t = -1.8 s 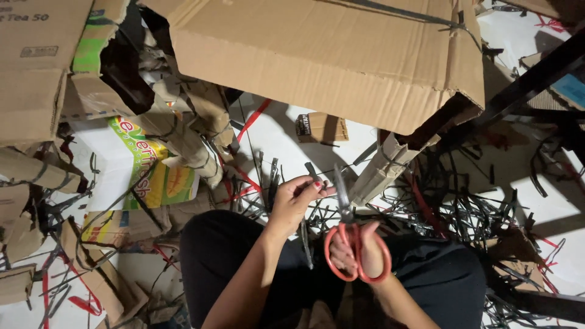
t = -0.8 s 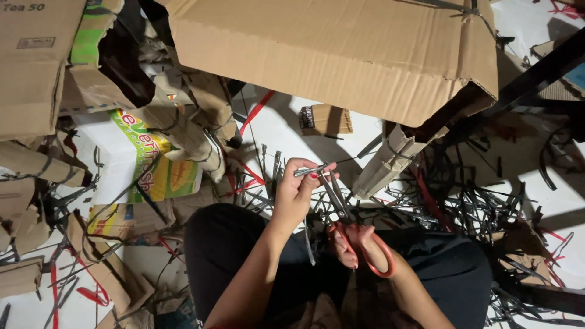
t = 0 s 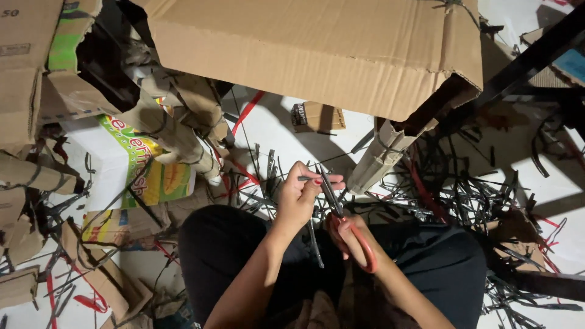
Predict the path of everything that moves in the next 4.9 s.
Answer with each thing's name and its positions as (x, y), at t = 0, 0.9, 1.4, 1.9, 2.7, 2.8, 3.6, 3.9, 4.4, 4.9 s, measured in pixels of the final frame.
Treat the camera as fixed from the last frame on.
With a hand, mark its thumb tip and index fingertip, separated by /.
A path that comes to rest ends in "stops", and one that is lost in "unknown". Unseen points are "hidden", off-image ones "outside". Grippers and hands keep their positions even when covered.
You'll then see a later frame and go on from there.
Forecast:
red-handled scissors: (343, 224) (320, 210) hidden hidden (326, 205) stops
black plastic tie strip: (309, 187) (297, 183) (307, 190) (304, 187) (348, 184) (347, 184) (360, 208) stops
left hand: (318, 181)/(314, 181) (301, 166)/(292, 149) (307, 164)/(312, 159) (291, 157)/(295, 157) (354, 184)/(355, 184) (350, 181)/(353, 180) (360, 221)/(357, 215) (359, 214)/(358, 193) (364, 212)/(356, 208) (365, 213)/(362, 207)
right hand: (342, 218)/(343, 244) (312, 193)/(313, 200) (303, 208)/(306, 201) (316, 212)/(315, 232) (352, 220)/(351, 209) (354, 221)/(354, 209) (360, 211)/(363, 206) (360, 221)/(365, 218) (365, 212)/(369, 201) (366, 211)/(368, 210)

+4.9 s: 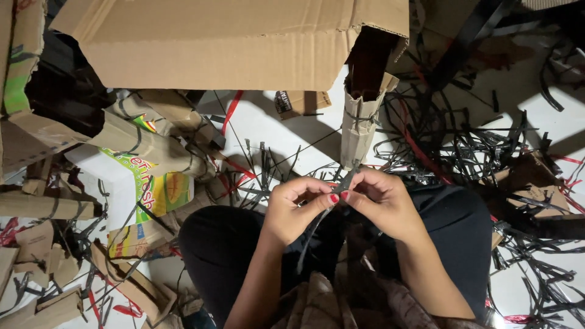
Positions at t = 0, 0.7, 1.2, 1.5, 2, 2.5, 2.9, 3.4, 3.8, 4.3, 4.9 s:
black plastic tie strip: (335, 196) (340, 191) (340, 191) (344, 187) (334, 193) (304, 184) (280, 190) (265, 199) (274, 210) (321, 200) (312, 196)
left hand: (338, 198)/(334, 192) (339, 195)/(338, 191) (338, 194)/(337, 190) (336, 195)/(335, 190) (312, 186)/(323, 183) (279, 173)/(286, 175) (260, 171)/(259, 173) (245, 170)/(241, 182) (239, 190)/(258, 201) (254, 196)/(260, 184) (289, 173)/(293, 187)
right hand: (340, 195)/(341, 194) (338, 196)/(347, 194) (341, 195)/(350, 194) (339, 196)/(347, 197) (362, 188)/(357, 192) (339, 191)/(328, 187) (319, 216)/(312, 222) (302, 236)/(296, 241) (307, 246)/(282, 194) (321, 186)/(313, 191) (303, 206)/(306, 217)

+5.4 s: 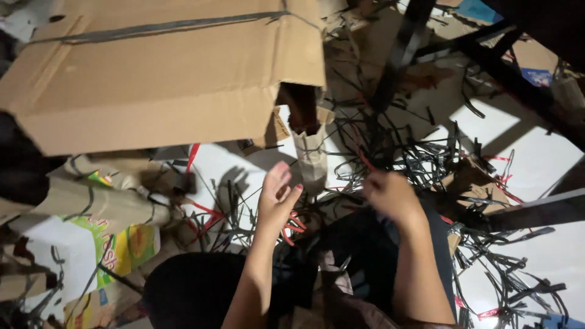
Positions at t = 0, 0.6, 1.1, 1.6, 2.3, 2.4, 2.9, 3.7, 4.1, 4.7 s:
black plastic tie strip: (368, 166) (357, 131) (316, 146) (322, 160) (309, 162) (310, 161) (277, 169) (274, 174) (277, 180) (312, 180)
left hand: (302, 188)/(282, 164) (317, 168)/(292, 155) (311, 184)/(302, 159) (289, 162)/(296, 153) (281, 174)/(286, 165) (279, 177)/(284, 168) (278, 174)/(284, 165) (280, 178)/(277, 181) (283, 181)/(280, 185) (307, 180)/(309, 178)
right hand: (365, 191)/(364, 191) (358, 140)/(358, 139) (320, 155)/(308, 141) (331, 160)/(327, 156) (317, 159)/(310, 153) (318, 159)/(314, 151) (302, 184)/(319, 156) (292, 181)/(315, 149) (293, 179)/(314, 155) (321, 182)/(320, 171)

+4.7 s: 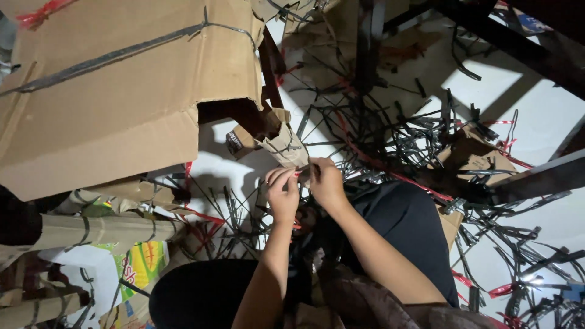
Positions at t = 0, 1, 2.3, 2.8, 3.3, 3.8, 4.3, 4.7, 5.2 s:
black plastic tie strip: (301, 171) (302, 174) (309, 178) (312, 172) (304, 178) (308, 174) (307, 180) (307, 181) (306, 173)
left hand: (295, 172)/(296, 170) (302, 174)/(307, 179) (295, 179)/(301, 176) (283, 175)/(289, 173) (297, 175)/(293, 173) (282, 169)/(283, 168) (295, 179)/(302, 188) (306, 186)/(311, 182) (303, 176)/(304, 174)
right hand: (312, 171)/(310, 161) (305, 181)/(306, 172) (317, 175)/(311, 174) (324, 169)/(324, 171) (309, 179)/(303, 186) (316, 178)/(316, 187) (315, 179)/(317, 187) (308, 183)/(301, 177) (311, 174)/(310, 174)

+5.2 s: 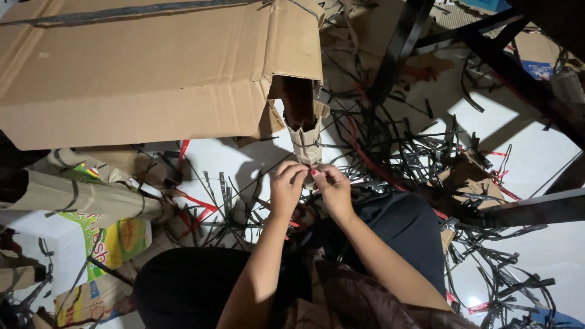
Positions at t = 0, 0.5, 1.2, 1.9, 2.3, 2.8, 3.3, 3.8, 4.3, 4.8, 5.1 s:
left hand: (306, 172)/(308, 170) (305, 170)/(307, 174) (298, 164)/(301, 169) (299, 177)/(304, 174) (301, 170)/(304, 172) (306, 173)/(289, 153) (304, 178)/(289, 161) (305, 169)/(305, 171) (286, 160)/(289, 156) (301, 164)/(305, 162) (312, 167)/(313, 166)
right hand: (314, 171)/(312, 171) (311, 178)/(313, 180) (335, 155)/(333, 161) (301, 183)/(300, 182) (307, 174)/(304, 173) (315, 174)/(307, 169) (315, 175)/(308, 169) (316, 172)/(317, 170) (323, 164)/(325, 165) (317, 183)/(317, 180) (319, 187)/(315, 184)

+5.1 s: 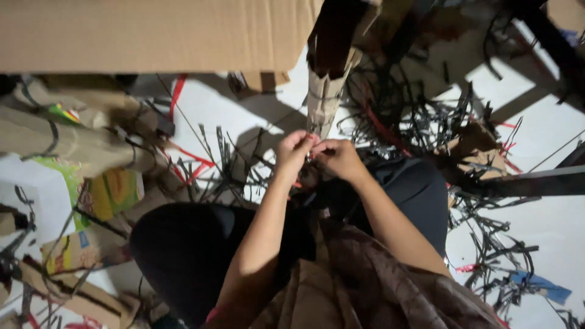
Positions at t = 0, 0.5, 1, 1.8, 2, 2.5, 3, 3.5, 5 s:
red-handled scissors: (297, 183) (293, 173) (346, 164) (338, 157) (335, 155) (331, 148) (318, 156) (282, 171) hidden
black plastic tie strip: (314, 143) (308, 131) (308, 131) (308, 127) (306, 127) (311, 125) (316, 129) (316, 129) hidden
left hand: (312, 134)/(313, 135) (302, 130)/(305, 132) (295, 128)/(298, 132) (291, 123)/(295, 124) (290, 121)/(296, 122) (295, 125)/(300, 127) (301, 136)/(305, 137) (253, 151)/(238, 135) (268, 138)/(265, 128)
right hand: (318, 157)/(314, 153) (292, 180)/(296, 170) (346, 191)/(361, 177) (351, 176)/(356, 177) (352, 172)/(356, 177) (347, 154)/(340, 165) (331, 144)/(339, 178) (308, 173)/(316, 166) (297, 169)/(278, 153)

